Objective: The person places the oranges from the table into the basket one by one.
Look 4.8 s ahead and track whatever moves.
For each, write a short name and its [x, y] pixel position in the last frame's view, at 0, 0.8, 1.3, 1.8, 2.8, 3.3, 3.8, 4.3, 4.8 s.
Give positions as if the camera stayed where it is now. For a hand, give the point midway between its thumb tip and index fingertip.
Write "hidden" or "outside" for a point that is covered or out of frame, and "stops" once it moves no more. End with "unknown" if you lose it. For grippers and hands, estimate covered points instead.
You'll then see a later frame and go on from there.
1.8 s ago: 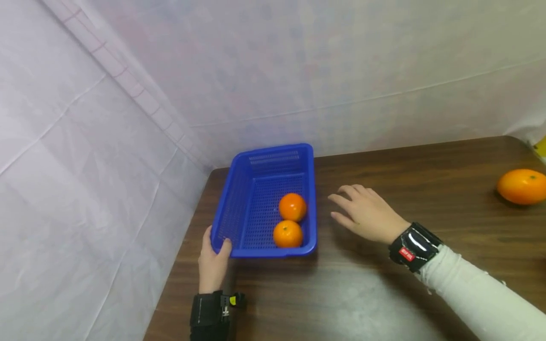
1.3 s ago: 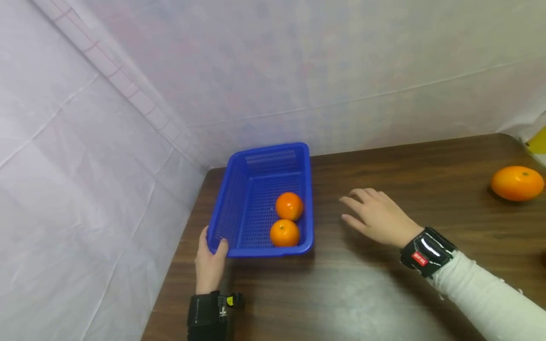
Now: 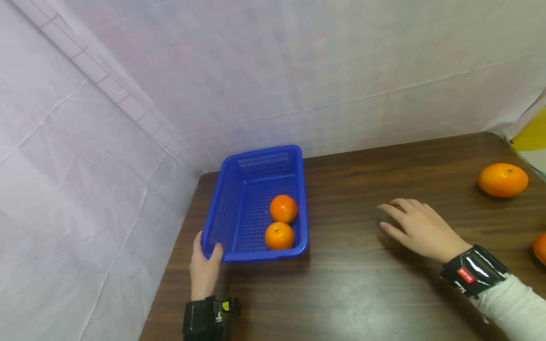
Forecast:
right hand: [377, 215] [402, 221] [417, 221] [433, 220] [476, 218] [495, 219] [521, 217] [522, 223] [522, 224]

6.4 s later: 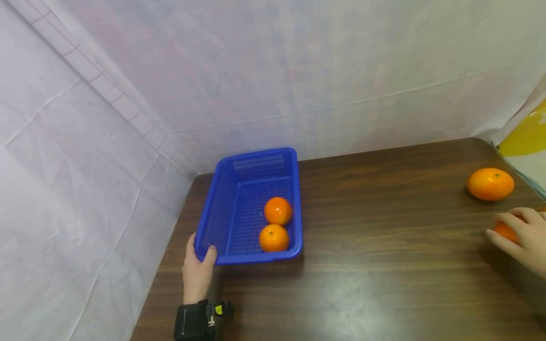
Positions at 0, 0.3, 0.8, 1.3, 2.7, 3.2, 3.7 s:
orange: [509, 231] [486, 223] [453, 212] [419, 206] [349, 205] [327, 205] hidden
right hand: [486, 219] [462, 216] [432, 210] [400, 205] [333, 206] [311, 208] unknown

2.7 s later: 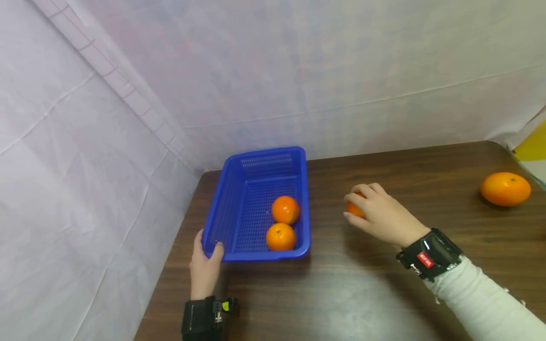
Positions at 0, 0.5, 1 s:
orange: [358, 207] [336, 206] hidden
right hand: [342, 207] [319, 208] unknown

